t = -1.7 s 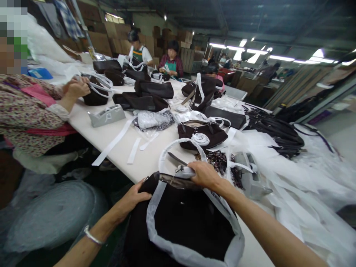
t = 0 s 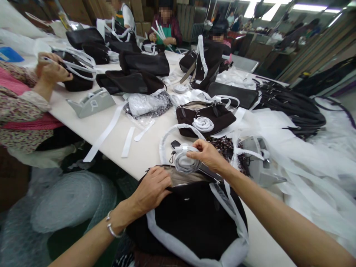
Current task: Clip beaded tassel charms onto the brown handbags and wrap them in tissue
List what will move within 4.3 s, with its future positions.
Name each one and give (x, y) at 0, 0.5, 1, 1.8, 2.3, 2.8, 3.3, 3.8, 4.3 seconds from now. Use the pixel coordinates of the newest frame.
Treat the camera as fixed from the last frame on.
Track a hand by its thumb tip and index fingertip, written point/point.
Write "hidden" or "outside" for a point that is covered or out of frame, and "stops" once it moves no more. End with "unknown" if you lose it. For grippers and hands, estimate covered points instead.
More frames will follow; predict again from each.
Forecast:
dark brown handbag with white-wrapped handles: (188, 219) (186, 225) (187, 216) (189, 210) (188, 204) (183, 206) (181, 200) stops
coiled strap wrapped in white tissue: (186, 159) (183, 174) hidden hidden hidden hidden hidden hidden hidden
left hand: (172, 188)/(170, 188) (172, 186)/(170, 183) (176, 174)/(176, 170) (177, 167)/(175, 166) (163, 227)/(175, 208) (167, 129)/(164, 130) (179, 184)/(184, 171) (178, 183)/(183, 170) (180, 181)/(183, 170)
right hand: (186, 156)/(193, 151) (191, 181)/(194, 176) (185, 175)/(187, 175) (200, 170)/(194, 170) (254, 225)/(221, 210) (214, 144)/(209, 143) (233, 152)/(229, 153) (226, 143)/(224, 140) unknown

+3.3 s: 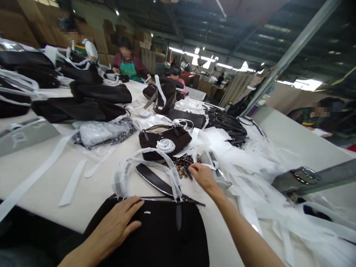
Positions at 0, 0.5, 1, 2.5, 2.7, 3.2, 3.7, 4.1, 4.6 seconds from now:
beaded charm with gold pendant and ring clip: hidden (187, 170) hidden (177, 229) (184, 240) (185, 250) (187, 257) (187, 248) (186, 249)
left hand: (139, 221)/(145, 202) (139, 220)/(145, 201) (140, 217)/(144, 201) (176, 233)/(173, 218) (178, 238)/(180, 213) (177, 239)/(184, 235) (184, 237)/(181, 247) (184, 233)/(179, 243) (183, 232)/(178, 241)
right hand: (189, 169)/(187, 171) (185, 161)/(184, 158) unknown

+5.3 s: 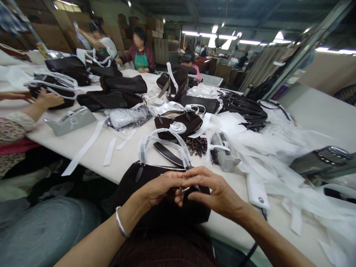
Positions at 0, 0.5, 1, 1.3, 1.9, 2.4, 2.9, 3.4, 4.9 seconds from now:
beaded charm with gold pendant and ring clip: (185, 192) (190, 188) (190, 190) (197, 188) (197, 179) (196, 177) (194, 177) (186, 175) (183, 174)
left hand: (192, 183)/(192, 189) (190, 182)/(186, 185) (193, 176)/(189, 180) (199, 183)/(195, 187) (191, 165)/(187, 168) (192, 165)/(189, 165) (191, 167)/(186, 168) (188, 167)/(184, 169) (190, 163)/(191, 162)
right hand: (191, 191)/(183, 183) (189, 181)/(188, 180) (198, 179)/(197, 184) (200, 177)/(199, 182) (195, 166)/(198, 171) (196, 164)/(196, 167) (193, 166)/(194, 169) (190, 176)/(192, 172) (208, 155)/(206, 158)

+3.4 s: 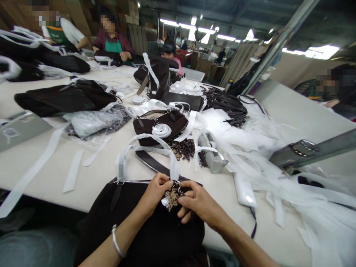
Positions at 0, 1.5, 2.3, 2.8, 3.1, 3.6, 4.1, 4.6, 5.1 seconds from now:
beaded charm with gold pendant and ring clip: (173, 198) (168, 200) (166, 208) (166, 208) (166, 208) (169, 209) (168, 207) (167, 211) (167, 210)
thin clear plastic tag fastener: hidden hidden (194, 152) (161, 175) (176, 184) (198, 192) (180, 196) (177, 196) (174, 195)
left hand: (175, 181)/(171, 182) (177, 178)/(178, 175) (190, 159)/(191, 158) (158, 167)/(155, 173) (177, 181)/(175, 193) (177, 207)/(171, 192) (172, 201)/(174, 197) (174, 202)/(173, 197) (171, 197)/(173, 197)
right hand: (178, 196)/(180, 186) (196, 160)/(194, 163) (193, 159)/(190, 160) (195, 158)/(191, 148) (179, 179)/(175, 176) (199, 182)/(200, 183) (186, 196)/(186, 198) (180, 196)/(179, 198) (178, 196)/(177, 198)

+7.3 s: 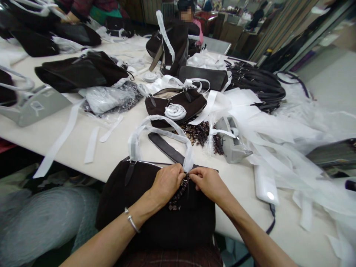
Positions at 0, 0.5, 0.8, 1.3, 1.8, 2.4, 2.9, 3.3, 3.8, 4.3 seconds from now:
beaded charm with gold pendant and ring clip: (179, 194) (179, 195) (179, 197) (180, 197) (180, 196) (180, 194) (177, 206) (187, 192) (184, 192) (182, 192)
left hand: (183, 174)/(182, 176) (180, 173)/(181, 177) (184, 173)/(183, 176) (186, 173)/(186, 173) (190, 171)/(191, 174) (186, 168)/(186, 173) (189, 177)/(192, 176) (190, 175)/(191, 176) (198, 170)/(199, 172) (196, 165)/(195, 170)
right hand: (192, 175)/(188, 178) (191, 175)/(186, 175) (191, 175)/(187, 176) (194, 175)/(191, 179) (195, 172)/(194, 178) (193, 180)/(188, 177) (192, 174)/(193, 181) (195, 179)/(190, 179) (201, 176)/(196, 173) (208, 169)/(207, 169)

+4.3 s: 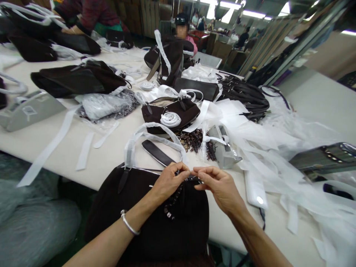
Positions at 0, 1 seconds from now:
beaded charm with gold pendant and ring clip: (176, 197) (174, 206)
right hand: (201, 174)/(199, 174) (192, 176)/(192, 175)

